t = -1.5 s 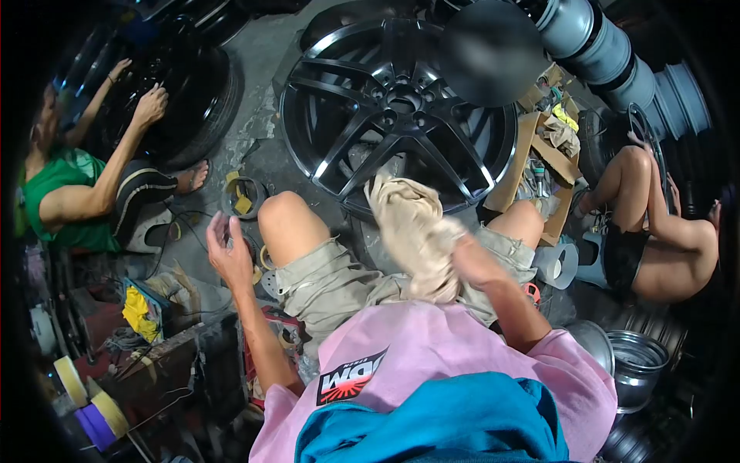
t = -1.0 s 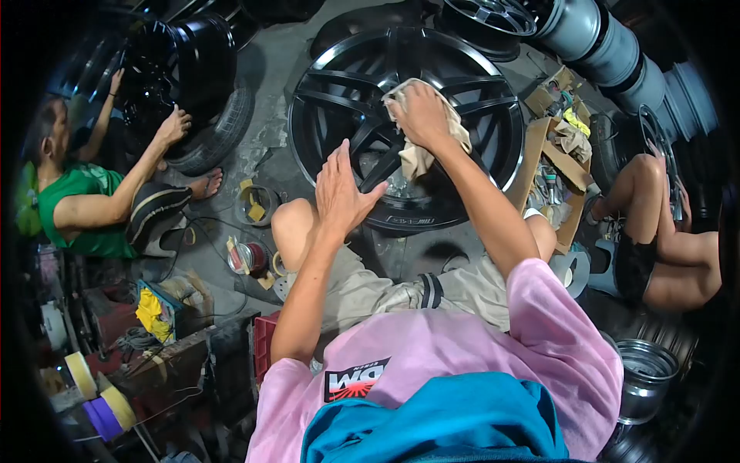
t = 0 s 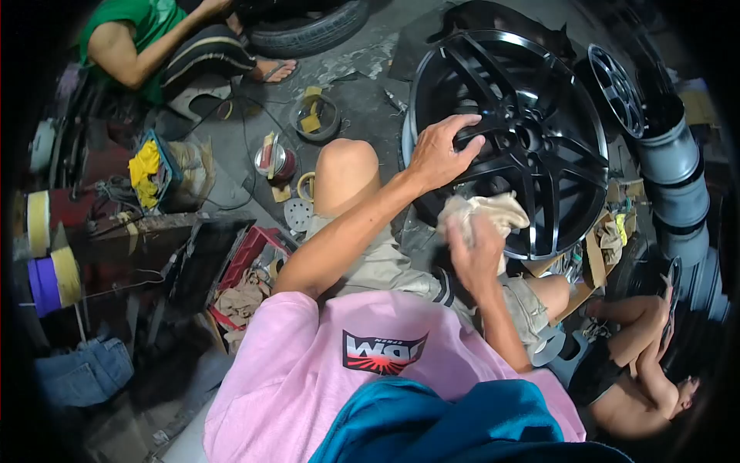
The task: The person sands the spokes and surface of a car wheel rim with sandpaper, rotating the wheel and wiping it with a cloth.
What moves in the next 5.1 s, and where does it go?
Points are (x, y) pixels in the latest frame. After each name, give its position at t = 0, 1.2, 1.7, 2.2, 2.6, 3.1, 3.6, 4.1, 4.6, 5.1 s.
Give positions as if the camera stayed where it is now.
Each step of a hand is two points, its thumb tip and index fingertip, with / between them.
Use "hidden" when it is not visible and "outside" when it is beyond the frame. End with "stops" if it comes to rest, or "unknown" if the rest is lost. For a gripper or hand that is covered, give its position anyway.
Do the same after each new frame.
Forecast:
beige cloth: (486, 218) (333, 173) (333, 173) (333, 173) (333, 173) (333, 173) (333, 173) hidden hidden hidden
small black and yellow sandpaper piece: hidden hidden hidden hidden (318, 109) (326, 115) (328, 120) (311, 123) (315, 119) (344, 126)
left hand: (481, 140)/(478, 118) (408, 95)/(401, 95) (381, 74)/(385, 71) (377, 67)/(383, 65) (386, 67)/(392, 69) (395, 75)/(388, 72) (410, 74)/(403, 82) (394, 61)/(374, 70) (372, 45)/(372, 59) (354, 27)/(353, 45)
right hand: (447, 220)/(459, 223) (315, 131)/(319, 124) (314, 132)/(325, 127) (303, 121)/(313, 110) (308, 111)/(315, 110) (320, 116)/(325, 110) (318, 119)/(326, 121) (315, 134)/(309, 128) (319, 130)/(313, 122) (386, 202)/(391, 198)

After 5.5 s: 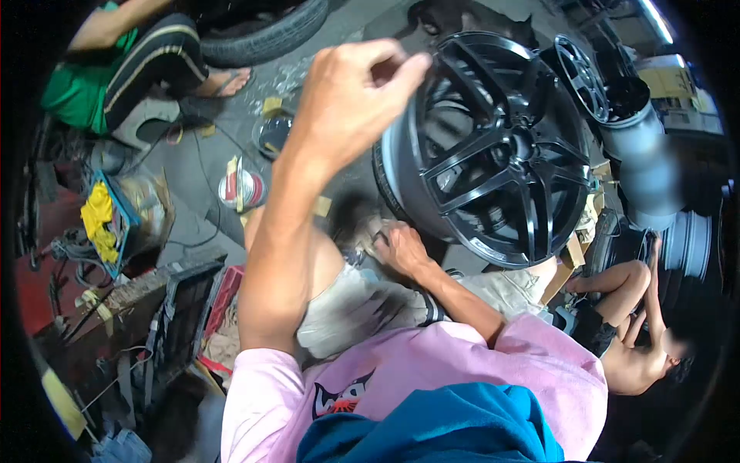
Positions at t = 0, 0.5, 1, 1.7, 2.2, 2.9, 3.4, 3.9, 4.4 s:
beige cloth: (368, 231) (631, 314) (595, 165) (548, 121) (543, 113) (525, 78) (574, 147) (549, 167) (449, 53)
small black and yellow sandpaper piece: (409, 176) (602, 273) (605, 220) (519, 140) (539, 151) (559, 193) (569, 219) (574, 223) (560, 151)
left hand: (422, 64)/(401, 75) (455, 264)/(467, 232) (489, 86)/(502, 81) (525, 117)/(526, 93) (525, 97)/(528, 86) (494, 76)/(500, 54) (530, 172)/(545, 146) (507, 162)/(508, 154) (443, 42)/(431, 35)
right hand: (380, 239)/(386, 235) (620, 268)/(614, 253) (615, 215)/(617, 207) (519, 136)/(501, 109) (558, 158)/(543, 137) (575, 200)/(567, 189) (569, 214)/(567, 213) (576, 219)/(574, 216) (561, 160)/(561, 149)

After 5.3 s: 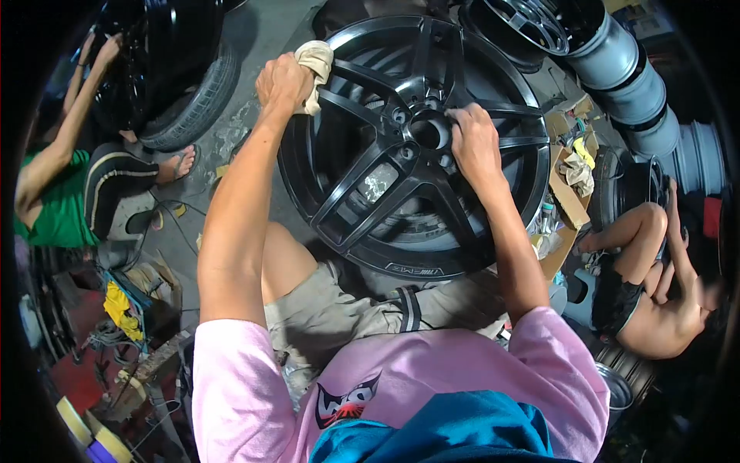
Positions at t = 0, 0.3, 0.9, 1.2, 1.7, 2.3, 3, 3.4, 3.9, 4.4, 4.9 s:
small black and yellow sandpaper piece: (452, 116) (451, 116) (446, 113) (451, 116) (409, 116) (408, 117) (405, 135) (409, 139) (437, 158) (428, 158) (409, 144)
right hand: (454, 119)/(448, 108) (456, 125)/(453, 114) (450, 118)/(446, 107) (454, 122)/(449, 111) (416, 123)/(410, 113) (416, 123)/(411, 111) (422, 155)/(405, 141) (426, 153)/(407, 140) (443, 166)/(433, 148) (439, 170)/(428, 154) (419, 155)/(410, 140)

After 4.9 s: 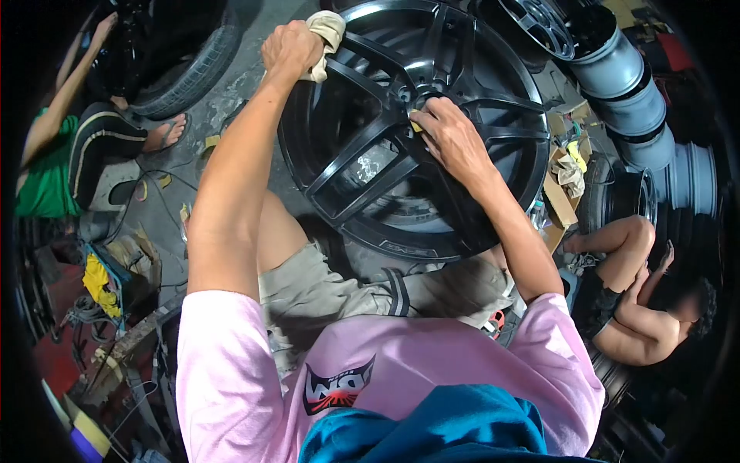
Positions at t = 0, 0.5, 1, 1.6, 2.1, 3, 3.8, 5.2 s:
beige cloth: (325, 38) (324, 38) (323, 38) (323, 38) (324, 38) (353, 22) (404, 71) (425, 102)
small black and yellow sandpaper piece: (415, 122) (424, 95) (440, 143) (426, 140) (453, 104) (504, 178) (524, 189) (523, 203)
left hand: (307, 33)/(301, 33) (308, 34)/(302, 35) (305, 32)/(300, 32) (307, 33)/(301, 32) (306, 35)/(300, 34) (377, 16)/outside (430, 101)/(421, 50) (440, 153)/(454, 123)
right hand: (424, 133)/(417, 118) (437, 105)/(426, 94) (447, 149)/(440, 137) (438, 147)/(433, 143) (455, 116)/(447, 103) (502, 188)/(504, 175) (522, 190)/(524, 179) (527, 195)/(526, 189)

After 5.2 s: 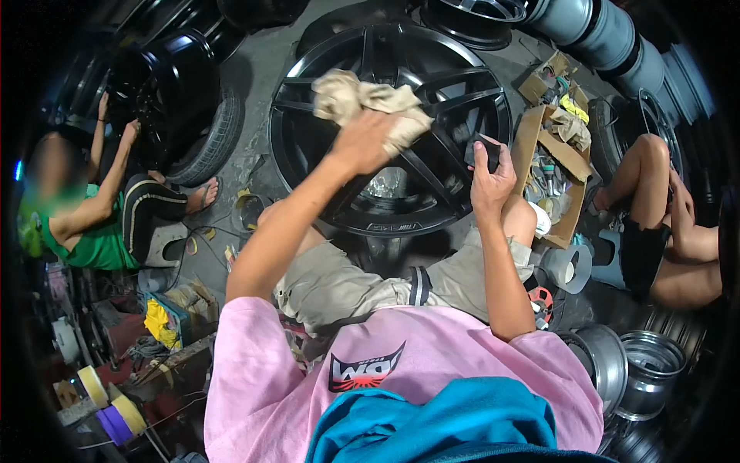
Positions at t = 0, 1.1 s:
beige cloth: (370, 106) (397, 234)
left hand: (399, 141)/(403, 113) (400, 277)/(402, 256)
right hand: (480, 143)/(480, 140) (465, 155)/(465, 146)

